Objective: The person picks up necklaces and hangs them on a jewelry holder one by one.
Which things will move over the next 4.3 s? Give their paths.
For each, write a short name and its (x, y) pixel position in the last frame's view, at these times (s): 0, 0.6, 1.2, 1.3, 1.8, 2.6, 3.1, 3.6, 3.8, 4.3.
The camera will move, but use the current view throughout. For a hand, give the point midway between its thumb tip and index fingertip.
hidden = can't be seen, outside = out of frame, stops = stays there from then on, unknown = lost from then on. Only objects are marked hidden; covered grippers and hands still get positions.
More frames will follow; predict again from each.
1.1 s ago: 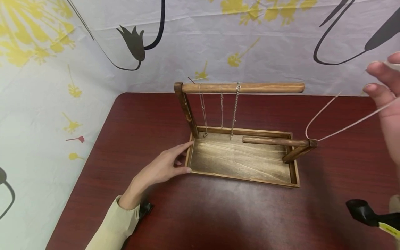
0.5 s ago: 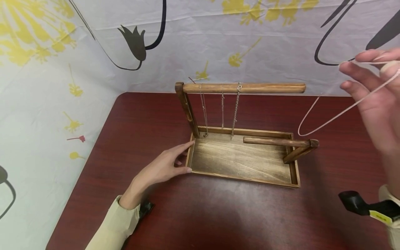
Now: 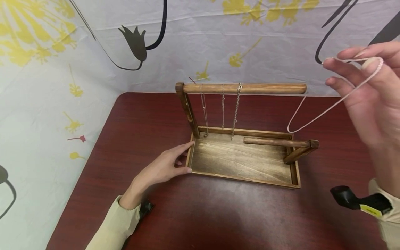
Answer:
white beaded necklace: (334, 94) (318, 92) (302, 97) (300, 98) (284, 101) (269, 111) (258, 109) stops
right hand: (356, 64) (337, 64) (320, 67) (317, 69) (299, 80) (282, 96) (280, 103) (280, 107) (283, 105) unknown

